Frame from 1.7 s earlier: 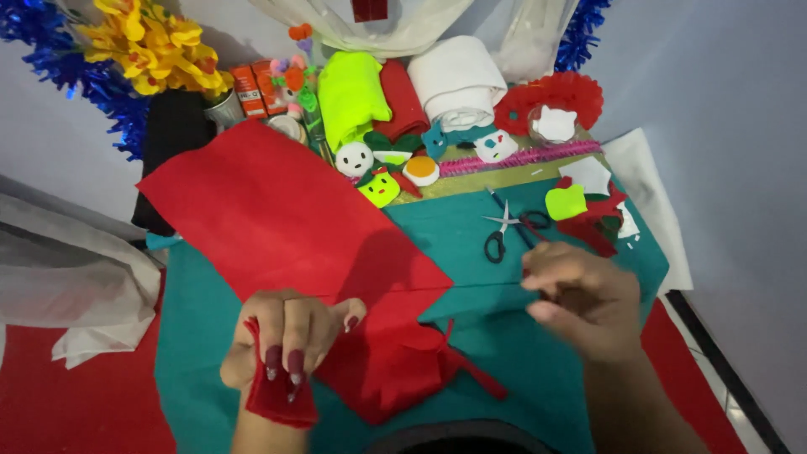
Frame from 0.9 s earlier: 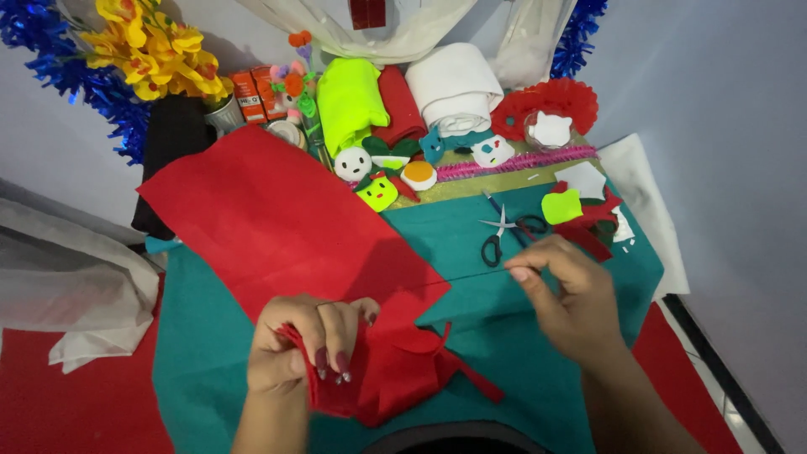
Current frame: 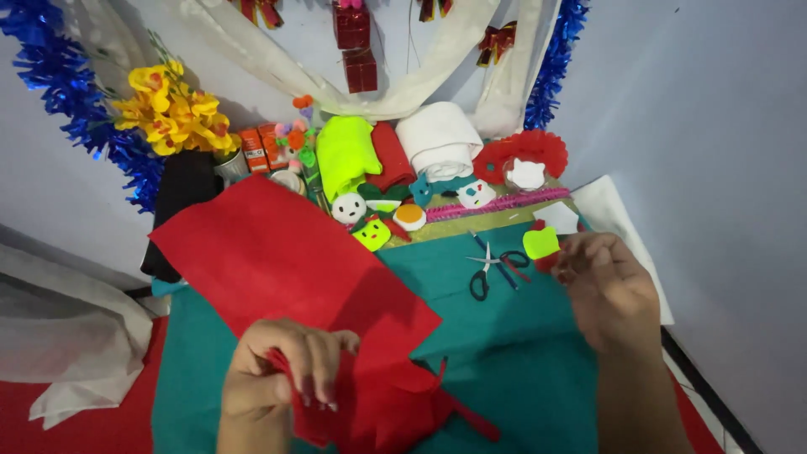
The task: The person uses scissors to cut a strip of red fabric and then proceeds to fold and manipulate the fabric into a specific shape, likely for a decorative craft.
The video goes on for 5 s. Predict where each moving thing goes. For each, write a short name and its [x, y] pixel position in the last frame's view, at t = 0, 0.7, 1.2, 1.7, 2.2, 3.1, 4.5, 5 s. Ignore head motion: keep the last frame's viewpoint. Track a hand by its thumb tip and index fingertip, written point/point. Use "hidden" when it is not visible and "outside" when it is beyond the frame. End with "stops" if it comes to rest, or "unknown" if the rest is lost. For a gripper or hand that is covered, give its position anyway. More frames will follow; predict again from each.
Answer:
small folded red felt piece: [306, 404] [362, 397] [404, 399] [391, 392] [301, 382] [297, 366] hidden hidden
sewing needle with dark thread: [557, 270] hidden hidden [407, 365] [439, 336] [483, 288] hidden hidden
left hand: [290, 385]/[302, 390] [376, 378]/[378, 383] [421, 388]/[421, 391] [406, 385]/[413, 393] [284, 358]/[290, 363] [306, 356]/[312, 363] [419, 410]/[418, 419] [401, 418]/[403, 427]
right hand: [599, 249]/[581, 261] [544, 251]/[537, 247] [490, 297]/[482, 267] [406, 365]/[424, 384] [439, 339]/[456, 364] [482, 289]/[492, 308] [421, 411]/[425, 410] [406, 411]/[400, 407]

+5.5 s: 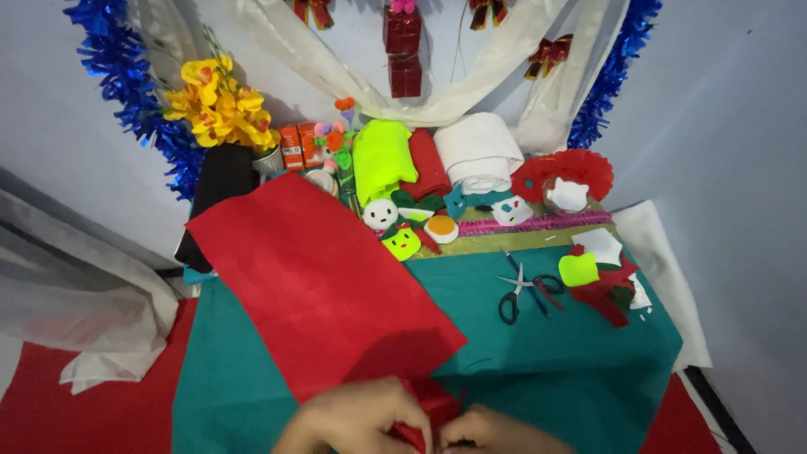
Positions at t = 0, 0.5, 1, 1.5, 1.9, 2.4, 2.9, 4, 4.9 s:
small folded red felt piece: [411, 436] [339, 398] [442, 449] [442, 442] [443, 437] [422, 447] [436, 447] [418, 358] [418, 304]
left hand: outside [336, 373]/[349, 378] outside unknown
right hand: [430, 451]/outside [527, 419]/[526, 435] [497, 392]/[482, 361] [438, 427]/[441, 444] [457, 415]/[461, 428] [457, 448]/[434, 393] [446, 437]/[442, 436] [496, 348]/[494, 350] [534, 337]/[528, 338]

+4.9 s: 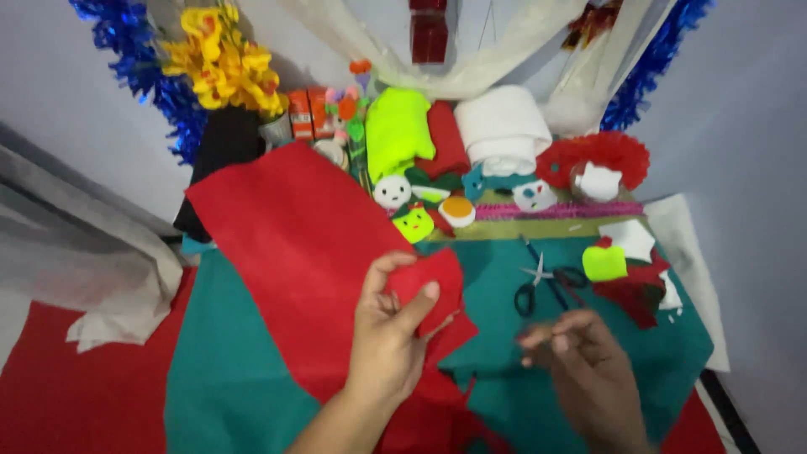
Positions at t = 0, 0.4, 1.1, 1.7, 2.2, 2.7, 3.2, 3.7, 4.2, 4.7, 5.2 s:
small folded red felt piece: [431, 290] [457, 324] [459, 335] [465, 333] [464, 343] [462, 348] [464, 345] [463, 346] [459, 345] [470, 353] [462, 349]
sewing needle with dark thread: hidden [514, 369] [495, 366] [499, 371] [507, 372] [503, 370] [505, 371] [504, 372] [506, 372] stops
left hand: [434, 284]/[415, 267] [472, 329]/[457, 308] [477, 350]/[469, 318] [487, 359]/[484, 328] [482, 367]/[483, 337] [484, 373]/[482, 343] [488, 374]/[484, 339] [487, 375]/[483, 341] [485, 372]/[476, 345] [477, 373]/[475, 342] [486, 373]/[470, 349]
right hand: [555, 332]/[548, 333] [526, 378]/[516, 365] [513, 366]/[499, 361] [514, 383]/[503, 371] [530, 376]/[517, 367] [525, 380]/[512, 369] [519, 382]/[512, 368] [522, 381]/[513, 370] [525, 383]/[518, 371] [528, 391]/[524, 377] [524, 387]/[522, 377]

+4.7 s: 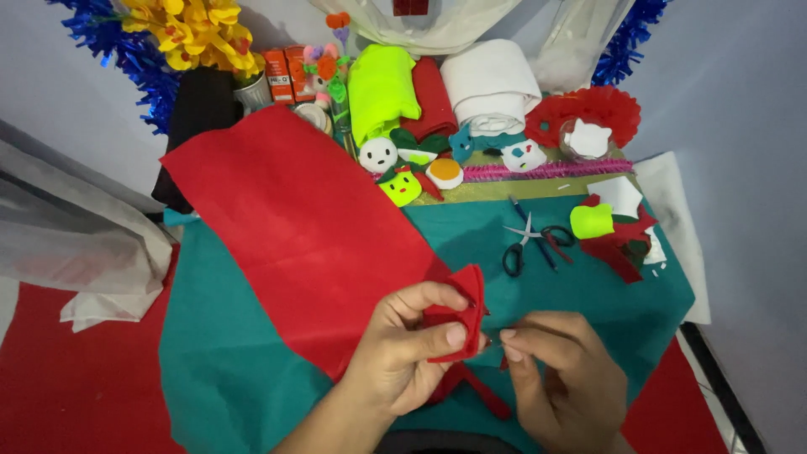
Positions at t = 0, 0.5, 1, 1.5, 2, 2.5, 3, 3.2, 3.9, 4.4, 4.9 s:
small folded red felt piece: [455, 314] [445, 308] [444, 311] [440, 309] [443, 311] [450, 306] [452, 302] [453, 301] [436, 288] [432, 288] [449, 283]
sewing needle with dark thread: [494, 337] [493, 335] [494, 331] [495, 335] [492, 333] [493, 332] [482, 338] [474, 336] hidden hidden hidden
left hand: [462, 332]/[460, 304] [470, 330]/[453, 309] [475, 334]/[467, 303] [474, 332]/[467, 300] [477, 333]/[470, 300] [483, 326]/[479, 296] [482, 324]/[480, 294] [482, 324]/[482, 296] [448, 304]/[445, 285] [440, 305]/[438, 287] [471, 299]/[468, 275]
right hand: [512, 347]/[508, 335] [508, 344]/[506, 334] [513, 340]/[505, 328] [515, 334]/[505, 324] [515, 331]/[499, 324] [503, 340]/[501, 322] [490, 334]/[485, 325] [485, 335]/[478, 323] [542, 333]/[575, 314] [570, 334]/[587, 333] [479, 325]/[473, 293]

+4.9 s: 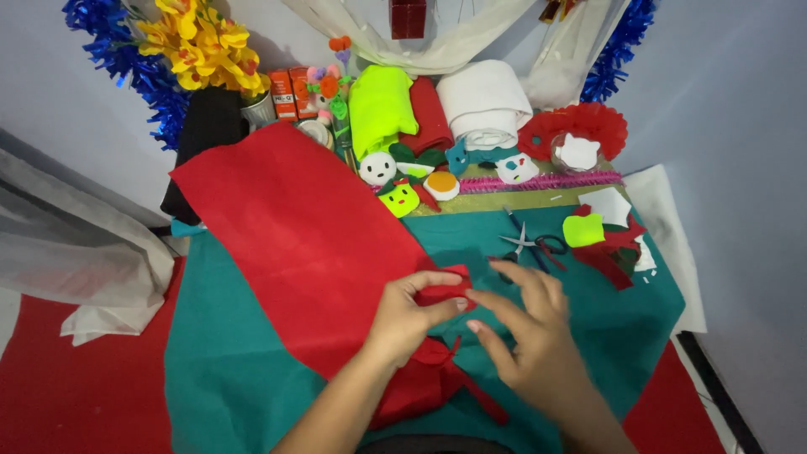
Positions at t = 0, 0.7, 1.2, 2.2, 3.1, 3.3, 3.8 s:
small folded red felt piece: [445, 288] [443, 286] [453, 302] [454, 336] stops
sewing needle with dark thread: hidden [465, 292] [487, 289] [553, 278] [647, 266] [650, 266] [618, 277]
left hand: [467, 303]/[464, 280] [463, 300]/[461, 276] [471, 310]/[476, 281] [469, 325]/[475, 308] stops
right hand: [474, 327]/[467, 296] [464, 305]/[465, 299] [487, 297]/[485, 296] [583, 286]/[582, 279] [671, 268]/[675, 258] [672, 266]/[676, 258] [646, 273]/[640, 269]

